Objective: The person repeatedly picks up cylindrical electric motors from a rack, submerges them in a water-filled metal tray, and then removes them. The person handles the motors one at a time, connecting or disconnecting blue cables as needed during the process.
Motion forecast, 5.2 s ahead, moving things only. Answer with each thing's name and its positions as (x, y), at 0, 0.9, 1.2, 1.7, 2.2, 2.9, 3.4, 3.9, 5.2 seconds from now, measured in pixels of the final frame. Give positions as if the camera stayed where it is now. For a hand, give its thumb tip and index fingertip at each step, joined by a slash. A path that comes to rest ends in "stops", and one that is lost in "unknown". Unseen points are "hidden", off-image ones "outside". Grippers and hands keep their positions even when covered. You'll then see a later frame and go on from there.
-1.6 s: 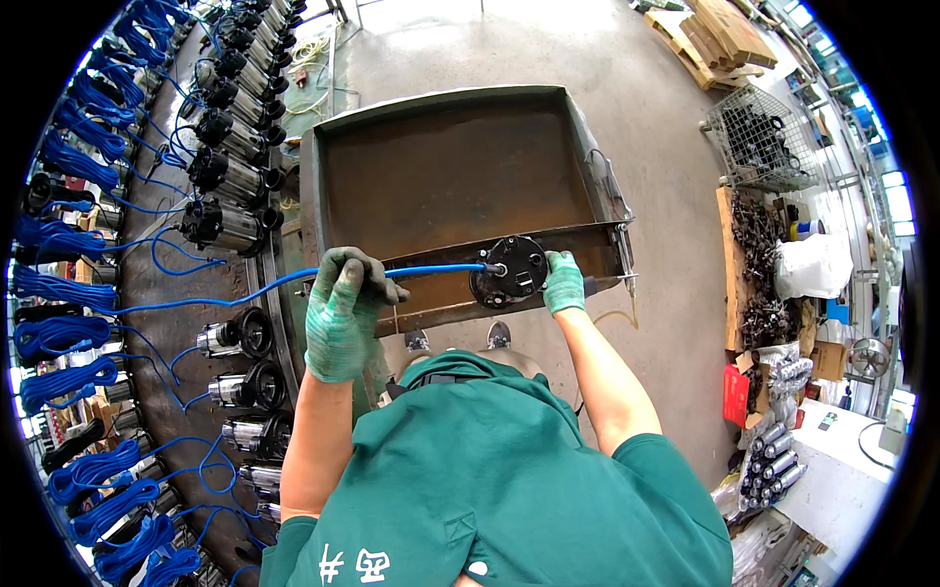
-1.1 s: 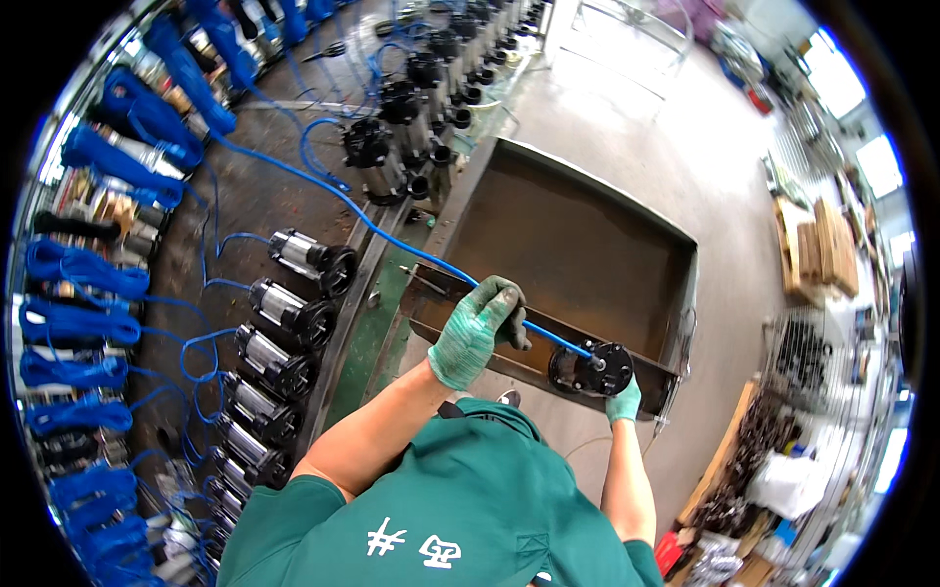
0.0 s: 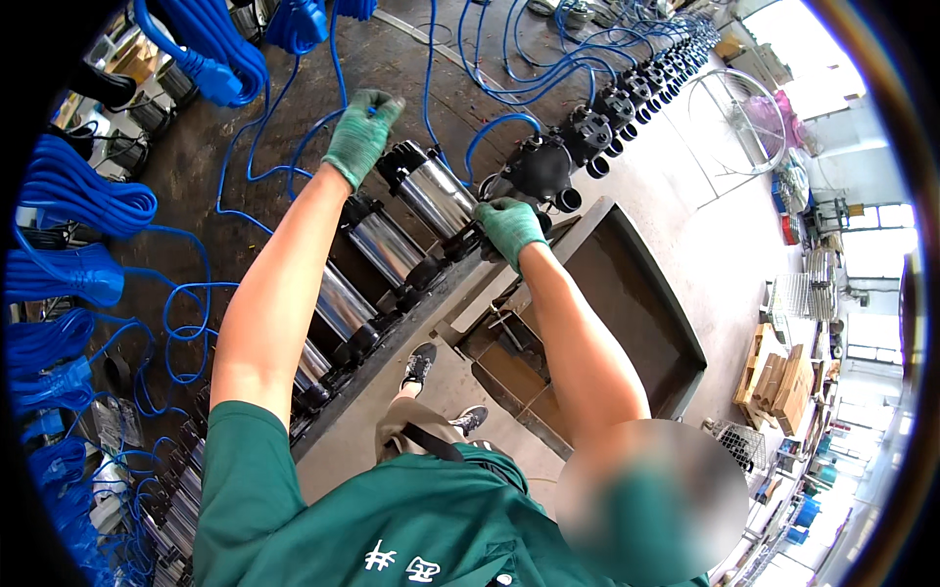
rusty metal water tray cart: (590, 323) (588, 338) (576, 335) (579, 333) (596, 305) (627, 262) (635, 254) (639, 255) (650, 262)
left hand: (401, 106)/(395, 107) (564, 334)/(558, 326) (575, 322)/(548, 317) (570, 307)/(545, 304) (604, 269)/(577, 265) (646, 219)/(623, 212) (655, 216)/(634, 207) (652, 219)/(636, 217) (664, 196)/(656, 192)
right hand: (478, 208)/(481, 213) (638, 414)/(635, 414) (639, 421)/(636, 423) (647, 411)/(641, 418) (675, 373)/(668, 381) (707, 324)/(700, 329) (711, 315)/(705, 322) (707, 317)/(700, 325) (705, 320)/(698, 327)

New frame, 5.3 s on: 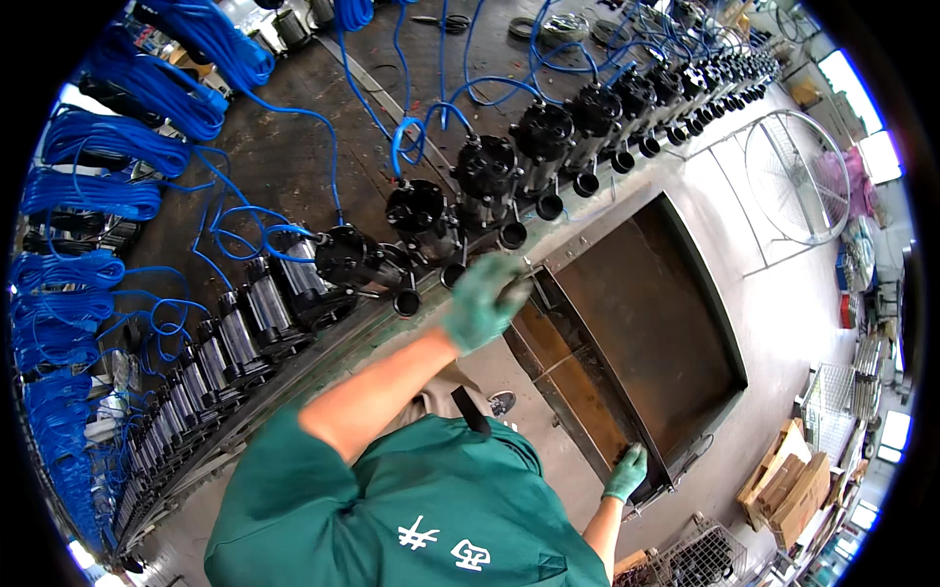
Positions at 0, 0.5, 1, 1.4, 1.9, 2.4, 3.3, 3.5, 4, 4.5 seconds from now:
steel and black pump motor with blue cable: (360, 261) (357, 259) (502, 367) (574, 386) (572, 386) (574, 372) (562, 354) stops
thin metal tube with cross pin: hidden hidden hidden hidden hidden hidden (635, 468) (609, 443) (606, 433) (601, 429)
left hand: (524, 282)/(517, 273) (305, 216)/(331, 235) (456, 309)/(462, 349) (538, 317)/(532, 334) (546, 347)/(539, 331) (554, 366)/(551, 329) (548, 356)/(539, 320) stops
right hand: (638, 443)/(626, 448) (607, 425)/(596, 428) (552, 405)/(562, 379) (624, 431)/(633, 418) (622, 425)/(633, 417) (624, 435)/(637, 431) (628, 484)/(630, 475) (613, 457)/(613, 448) (612, 440)/(609, 431) (616, 433)/(606, 428)

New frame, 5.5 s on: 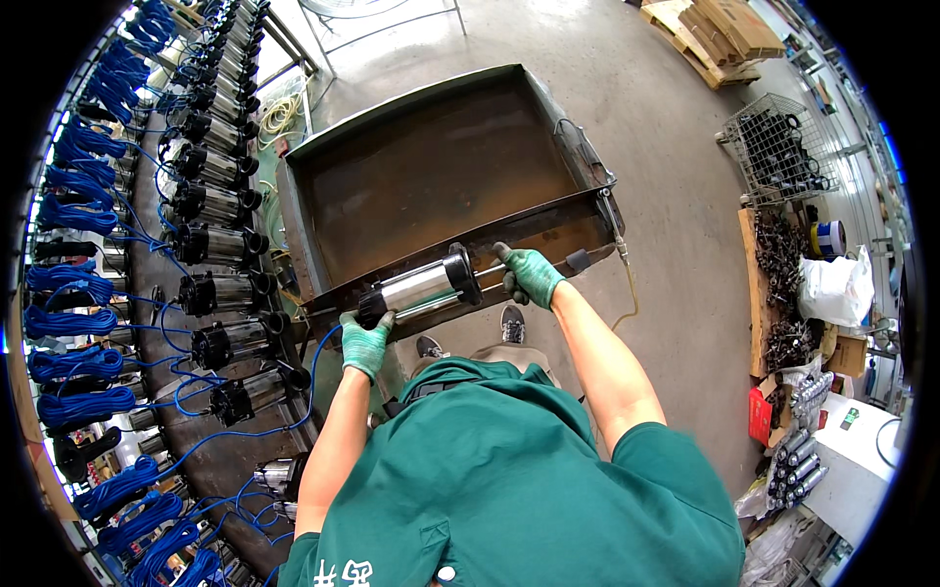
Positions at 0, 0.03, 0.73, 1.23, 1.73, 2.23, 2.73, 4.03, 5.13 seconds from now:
metal air gun with yellow hose: (614, 223) (614, 223) (614, 223) (614, 223) (614, 223) (614, 223) (614, 223) (588, 201) (537, 280)
right hand: (501, 242)/(494, 270) (498, 243)/(495, 271) (504, 254)/(503, 273) (511, 263)/(502, 255) (511, 264)/(505, 268) (506, 282)/(498, 255) (497, 250)/(502, 267) (571, 206)/(581, 200) (520, 249)/(522, 257)

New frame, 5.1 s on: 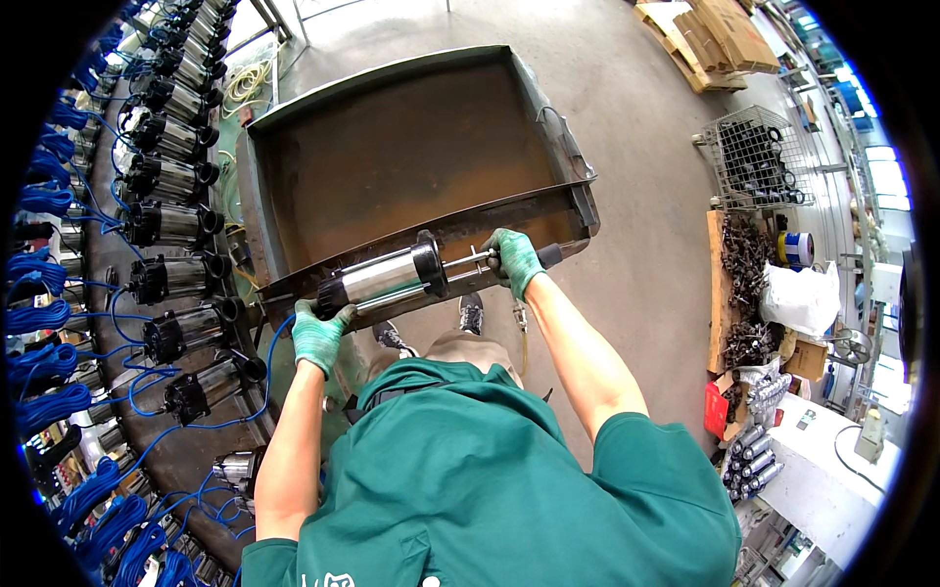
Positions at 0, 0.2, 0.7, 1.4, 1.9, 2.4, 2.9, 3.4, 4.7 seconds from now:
thin metal tube with cross pin: hidden hidden hidden (278, 298) (288, 294) (294, 304) (317, 307) stops
metal air gun with yellow hose: (508, 274) (507, 274) (558, 247) (567, 183) (589, 221) stops
left hand: (351, 308)/(320, 303) (351, 308)/(319, 302) (353, 307)/(321, 301) (359, 304)/(329, 299) (274, 311)/(275, 291) (285, 309)/(290, 306) (304, 308)/(312, 306) (301, 302)/(306, 298) (309, 314)/(310, 297)
right hand: (490, 238)/(491, 247) (489, 237)/(490, 246) (547, 230)/(542, 222) (550, 180)/(560, 173) (413, 235)/(421, 233) stops

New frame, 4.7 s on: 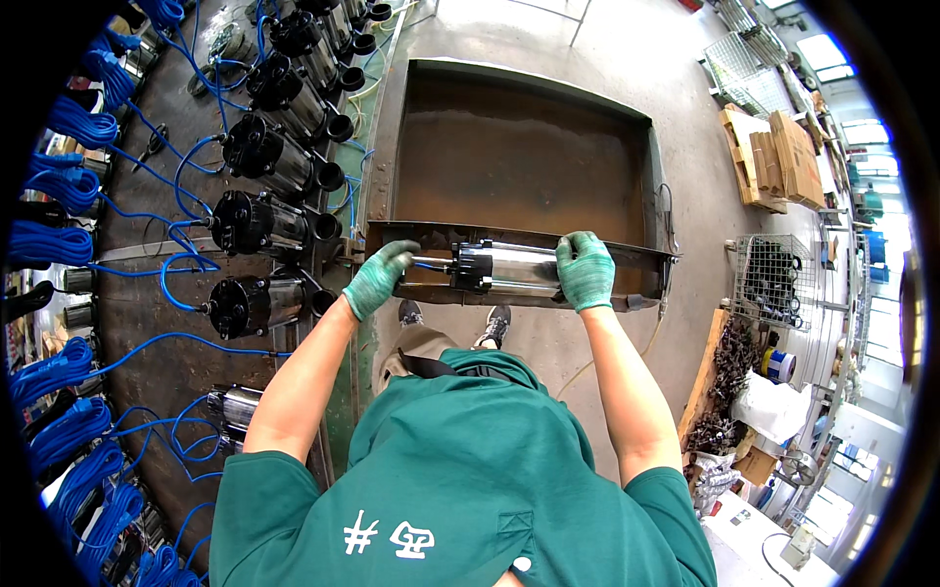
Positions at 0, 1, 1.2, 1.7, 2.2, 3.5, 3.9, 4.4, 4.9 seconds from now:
left hand: (412, 269)/(417, 253) (416, 268)/(417, 262) (409, 269)/(413, 248) (402, 265)/(406, 245) (403, 260)/(410, 244) (397, 243)/(389, 261) (400, 257)/(405, 256) (409, 273)/(411, 260) (407, 274)/(409, 256)

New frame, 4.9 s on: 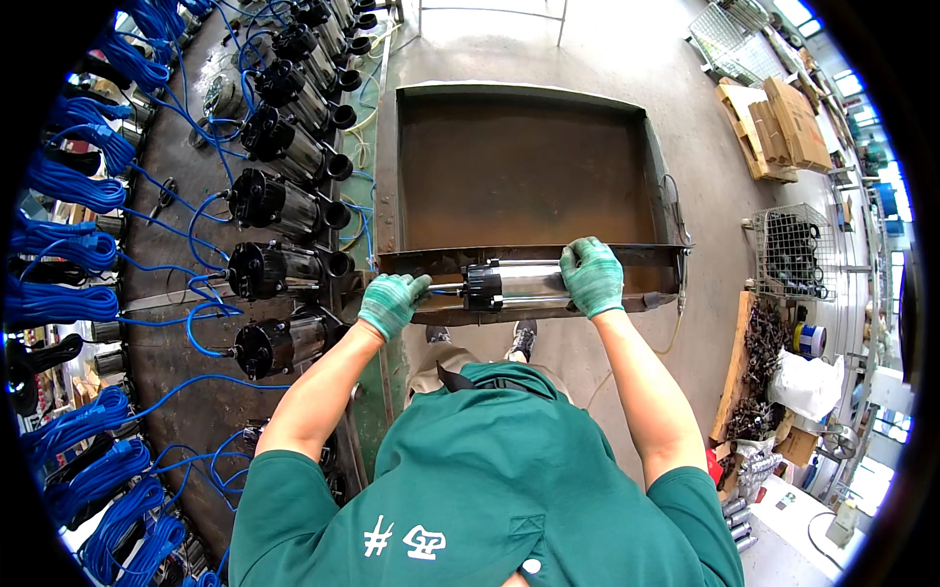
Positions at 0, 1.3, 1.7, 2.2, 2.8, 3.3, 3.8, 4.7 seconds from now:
metal air gun with yellow hose: (683, 280) (683, 280) (677, 274) (654, 279) (393, 311) (393, 306) (397, 304) (440, 283)
left hand: (424, 299)/(424, 281) (409, 291)/(413, 273) (389, 309)/(366, 277) (467, 304)/(455, 272) (362, 270)/(384, 278) (386, 273)/(395, 287) (393, 273)/(403, 289) (404, 236)/(419, 235)
right hand: (567, 250)/(572, 251) (559, 249)/(566, 253) (666, 268)/(674, 267) (645, 283)/(641, 280) (551, 288)/(551, 265) (568, 251)/(566, 247) (569, 250)/(566, 246) (546, 299)/(545, 273)

